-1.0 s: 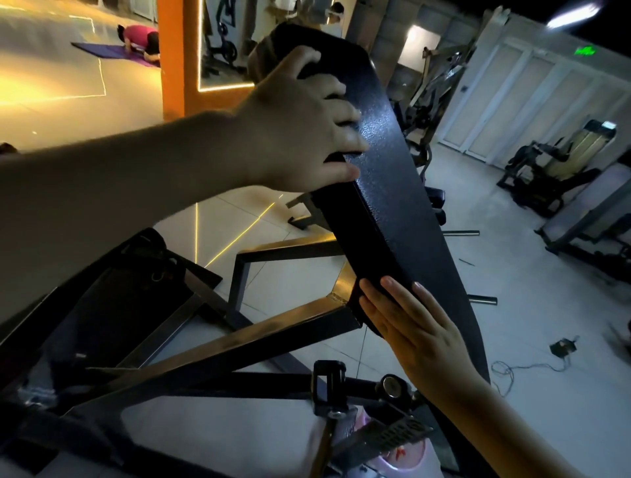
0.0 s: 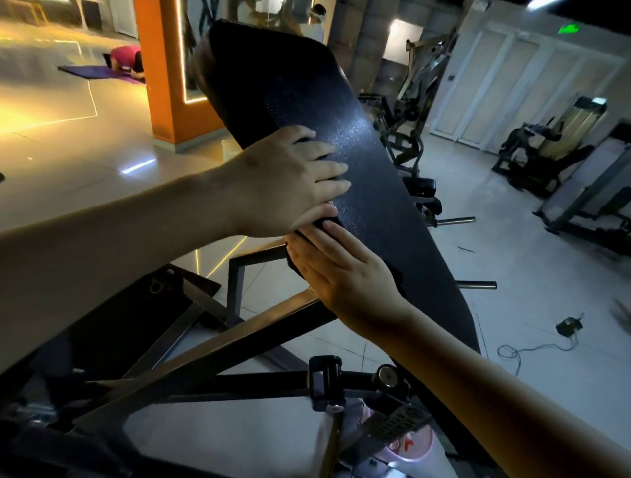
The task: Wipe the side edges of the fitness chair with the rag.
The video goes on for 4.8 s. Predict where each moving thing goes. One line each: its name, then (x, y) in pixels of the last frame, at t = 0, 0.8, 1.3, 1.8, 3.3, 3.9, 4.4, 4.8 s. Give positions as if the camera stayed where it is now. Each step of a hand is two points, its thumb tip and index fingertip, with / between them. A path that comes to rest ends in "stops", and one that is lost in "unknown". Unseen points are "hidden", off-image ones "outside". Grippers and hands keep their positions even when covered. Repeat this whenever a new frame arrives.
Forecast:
dark rag: (320, 254) (354, 301) (328, 275) (374, 344) (430, 419) (431, 424) (446, 421) (472, 460)
left hand: (334, 197)/(345, 165) (344, 204)/(346, 191) (347, 208)/(344, 194) (383, 239)/(378, 196) (427, 331)/(428, 291) (432, 359)/(435, 306) (436, 362)/(439, 317) (442, 379)/(442, 322)
right hand: (307, 253)/(289, 229) (361, 306)/(335, 286) (334, 278)/(310, 260) (382, 352)/(355, 333) (437, 433)/(413, 418) (453, 442)/(429, 425) (454, 423)/(430, 410) outside

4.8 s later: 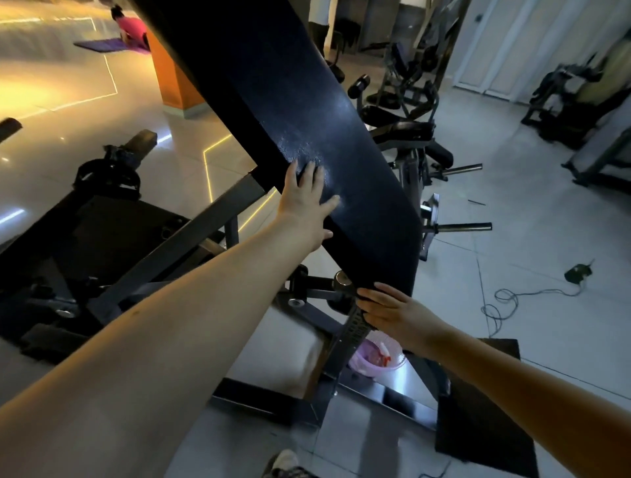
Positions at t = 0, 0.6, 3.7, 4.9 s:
dark rag: (375, 306) (390, 321) (192, 83) (245, 140)
left hand: (335, 225)/(340, 183) (362, 259)/(350, 218) (141, 7)/outside (256, 85)/(271, 73)
right hand: (398, 327)/(373, 319) (405, 326)/(392, 327) (190, 82)/(176, 74) (242, 140)/(232, 143)

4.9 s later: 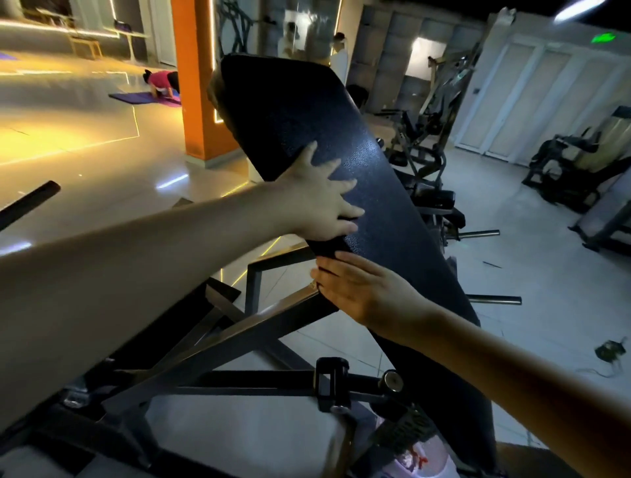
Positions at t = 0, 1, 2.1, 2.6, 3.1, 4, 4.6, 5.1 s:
dark rag: (340, 278) (375, 321) (412, 377) (441, 426) (436, 425) outside (484, 448) (475, 335)
left hand: (358, 223)/(366, 203) (365, 237)/(366, 203) (428, 333)/(424, 293) (448, 377)/(442, 332) (452, 383)/(445, 336) (454, 393)/(453, 347) (464, 396)/(458, 336) (467, 397)/(460, 337)
right hand: (341, 282)/(321, 275) (374, 333)/(349, 327) (411, 399)/(390, 387) (465, 475)/(450, 464) (453, 472)/(450, 465) outside (480, 442)/(492, 402) (477, 335)/(477, 313)

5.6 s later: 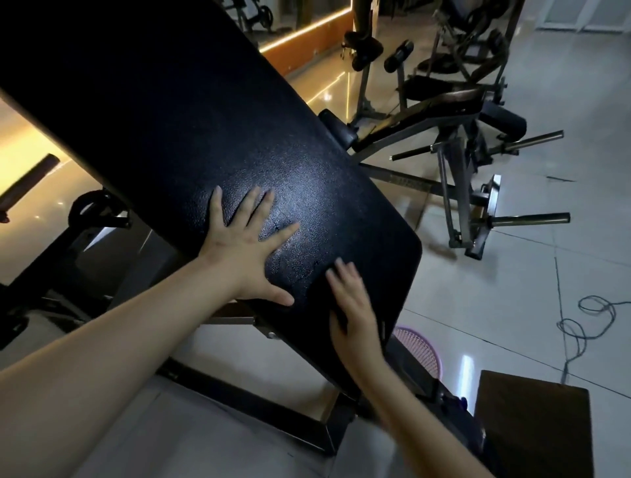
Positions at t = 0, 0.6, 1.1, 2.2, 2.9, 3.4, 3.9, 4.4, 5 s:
dark rag: (338, 301) (325, 279) (362, 207) (335, 162) (301, 163) (225, 191) (287, 119) (197, 161) (254, 86)
left hand: (296, 295)/(298, 214) (281, 294)/(297, 212) (243, 291)/(262, 187) (212, 269)/(228, 170) (182, 251)/(206, 147) (182, 250)/(181, 123) (158, 218)/(149, 95) (161, 221)/(143, 91) (83, 136)/(103, 34)
right hand: (338, 309)/(329, 268) (324, 288)/(315, 247) (364, 213)/(360, 183) (335, 166)/(334, 145) (303, 166)/(296, 128) (222, 196)/(203, 158) (291, 122)/(278, 87) (189, 157)/(167, 121) (258, 91)/(243, 55)

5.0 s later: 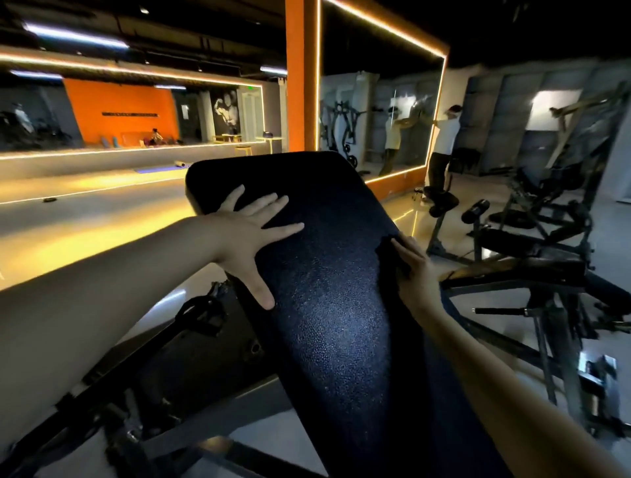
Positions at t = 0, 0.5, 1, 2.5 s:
dark rag: (396, 264) (303, 290) (244, 192) (306, 271)
left hand: (270, 307)/(302, 222) (256, 281)/(285, 204) (244, 263)/(189, 172) (270, 259)/(256, 170)
right hand: (399, 269)/(393, 239) (291, 297)/(269, 264) (246, 201)/(231, 171) (306, 286)/(283, 250)

